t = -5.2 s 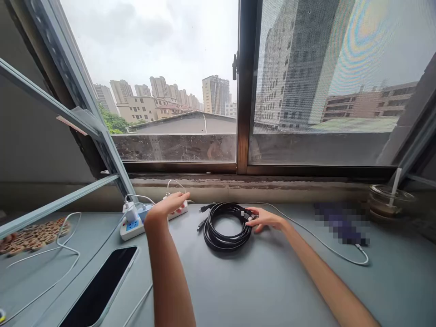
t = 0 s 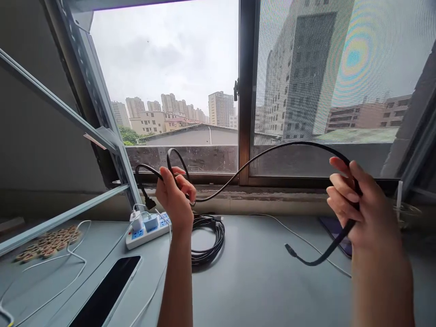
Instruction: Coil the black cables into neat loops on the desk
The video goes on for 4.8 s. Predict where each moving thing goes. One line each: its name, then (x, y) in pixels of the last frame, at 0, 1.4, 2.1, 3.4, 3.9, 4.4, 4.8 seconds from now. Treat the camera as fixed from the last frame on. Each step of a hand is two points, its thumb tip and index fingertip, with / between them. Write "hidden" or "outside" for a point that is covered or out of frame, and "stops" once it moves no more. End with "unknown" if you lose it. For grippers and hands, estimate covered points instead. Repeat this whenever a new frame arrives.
black HDMI cable: (249, 168) (252, 211) (266, 202) (268, 197) (282, 199) (272, 197) (252, 181)
left hand: (168, 162)/(183, 176) (244, 178)/(244, 216) (242, 190)/(249, 197) (240, 180)/(232, 208) (267, 199)/(270, 222) (266, 191)/(277, 206) (231, 174)/(232, 187)
right hand: (348, 160)/(328, 163) (263, 189)/(256, 183) (286, 182)/(281, 163) (277, 179)/(279, 168) (297, 182)/(299, 165) (283, 201)/(282, 183) (264, 181)/(267, 171)

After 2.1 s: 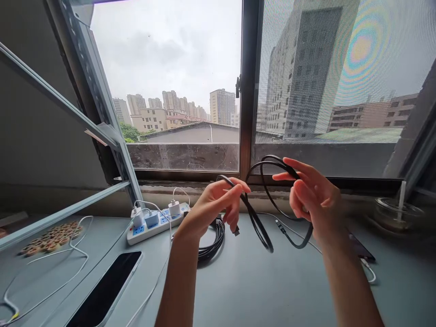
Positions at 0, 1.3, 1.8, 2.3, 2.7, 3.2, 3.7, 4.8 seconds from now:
black HDMI cable: (267, 200) (270, 194) (284, 197) (273, 195) (253, 179) (255, 191) (257, 193) (261, 197)
left hand: (243, 188)/(250, 195) (241, 177)/(233, 205) (268, 197)/(270, 220) (267, 189)/(278, 204) (232, 172)/(233, 184) (245, 179)/(239, 184) (229, 164)/(226, 193) (258, 176)/(254, 181)
right hand: (289, 180)/(283, 160) (278, 177)/(281, 166) (300, 180)/(302, 163) (285, 199)/(284, 180) (266, 179)/(269, 168) (261, 184)/(269, 162) (263, 183)/(264, 174) (270, 178)/(274, 187)

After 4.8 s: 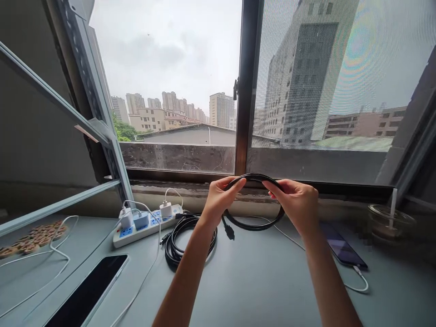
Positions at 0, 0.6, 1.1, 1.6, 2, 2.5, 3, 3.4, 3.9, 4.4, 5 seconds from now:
black HDMI cable: (253, 202) (252, 224) (257, 221) (270, 205) (252, 224) (251, 229) (246, 230) (246, 235) stops
black HDMI cable: hidden hidden hidden hidden hidden hidden hidden hidden (193, 238) (192, 236) (187, 218)
left hand: (250, 180)/(247, 184) (245, 183)/(238, 197) (238, 177)/(233, 195) (257, 205)/(253, 218) (239, 219)/(235, 224) (237, 230)/(235, 217) (258, 251)/(263, 245) (256, 246)/(259, 243) (220, 248)/(209, 247) (207, 215)/(207, 222) (175, 175)/(178, 181)
right hand: (263, 182)/(267, 191) (260, 195)/(265, 213) (259, 201)/(264, 171) (279, 180)/(280, 177) (260, 212)/(262, 211) (257, 219)/(259, 215) (257, 219)/(258, 217) (257, 220)/(258, 218) (260, 217)/(262, 215) stops

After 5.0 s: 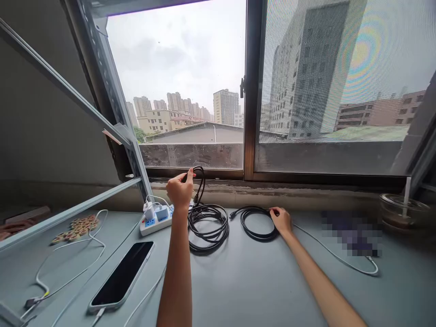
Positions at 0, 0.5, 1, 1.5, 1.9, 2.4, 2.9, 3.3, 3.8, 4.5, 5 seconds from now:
black HDMI cable: (203, 207) (199, 206) (197, 204) (186, 196) (189, 192) (203, 198) (212, 207) (204, 210) (182, 192) (240, 246) (255, 219)
long coiled black cable: (208, 233) (208, 233) (204, 226) stops
left hand: (191, 169)/(193, 175) (190, 168)/(194, 173) (182, 168)/(187, 172) (161, 167)/(168, 167) (156, 162)/(168, 162) (198, 161)/(203, 173) (219, 183)/(217, 195) (184, 171)/(186, 183) (145, 160)/(162, 173) (238, 167)/(244, 172) (248, 207)/(232, 167)
right hand: (269, 207)/(271, 207) (201, 220)/(202, 210) (197, 208)/(193, 215) (211, 207)/(204, 218) (190, 229)/(197, 237) (206, 202)/(206, 191) (208, 190)/(205, 194) (219, 195)/(214, 208) (218, 219)/(219, 202) (217, 221)/(214, 223) (252, 165)/(245, 170)

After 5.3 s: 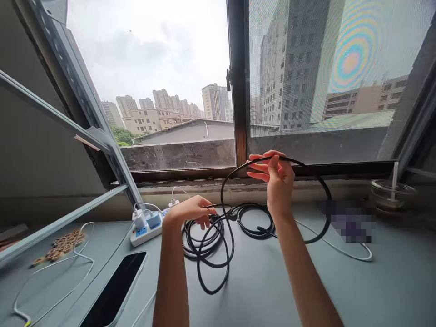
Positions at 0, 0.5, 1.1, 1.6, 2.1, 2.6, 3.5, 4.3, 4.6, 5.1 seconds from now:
black HDMI cable: (255, 213) (258, 228) (273, 227) (307, 248) (308, 233) (307, 230) (307, 214) (298, 189) (276, 183) (261, 197)
left hand: (222, 213)/(215, 220) (190, 202)/(188, 201) (174, 190)/(171, 191) (202, 207)/(197, 211) (219, 209)/(211, 206) (227, 190)/(224, 189) (285, 213)/(267, 230) (182, 171)/(176, 189) (192, 166)/(184, 186) (212, 193)/(205, 192)
right hand: (274, 154)/(264, 157) (303, 153)/(296, 153) (343, 168)/(361, 148) (403, 168)/(429, 147) (367, 154)/(385, 144) (317, 146)/(310, 149) (350, 148)/(310, 163) outside (397, 160)/(415, 165) (325, 152)/(336, 144)

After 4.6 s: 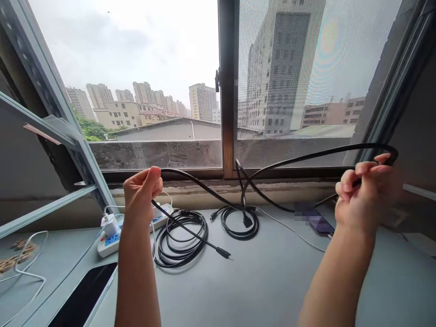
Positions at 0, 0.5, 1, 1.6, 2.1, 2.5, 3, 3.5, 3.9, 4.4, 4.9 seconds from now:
black HDMI cable: (262, 186) (247, 200) (242, 212) (219, 210) (232, 188) (263, 214) (253, 200) (224, 213) (221, 205) (232, 212) (230, 216)
left hand: (177, 167)/(167, 188) (198, 197)/(190, 195) (237, 212)/(230, 208) (195, 167)/(190, 188) (179, 171)/(175, 186) (197, 207)/(196, 195) (233, 209)/(229, 213) (210, 167)/(223, 187) (212, 176)/(216, 183) (219, 180)/(220, 193) (228, 190)/(225, 184)
right hand: (360, 167)/(373, 172) (305, 158)/(314, 152) (282, 156)/(291, 143) (257, 171)/(259, 176) (309, 163)/(292, 168) (356, 156)/(336, 150) (307, 156)/(307, 148) (255, 166)/(256, 160) (254, 185)/(249, 168) (234, 188)/(242, 178) (239, 194)/(230, 189)

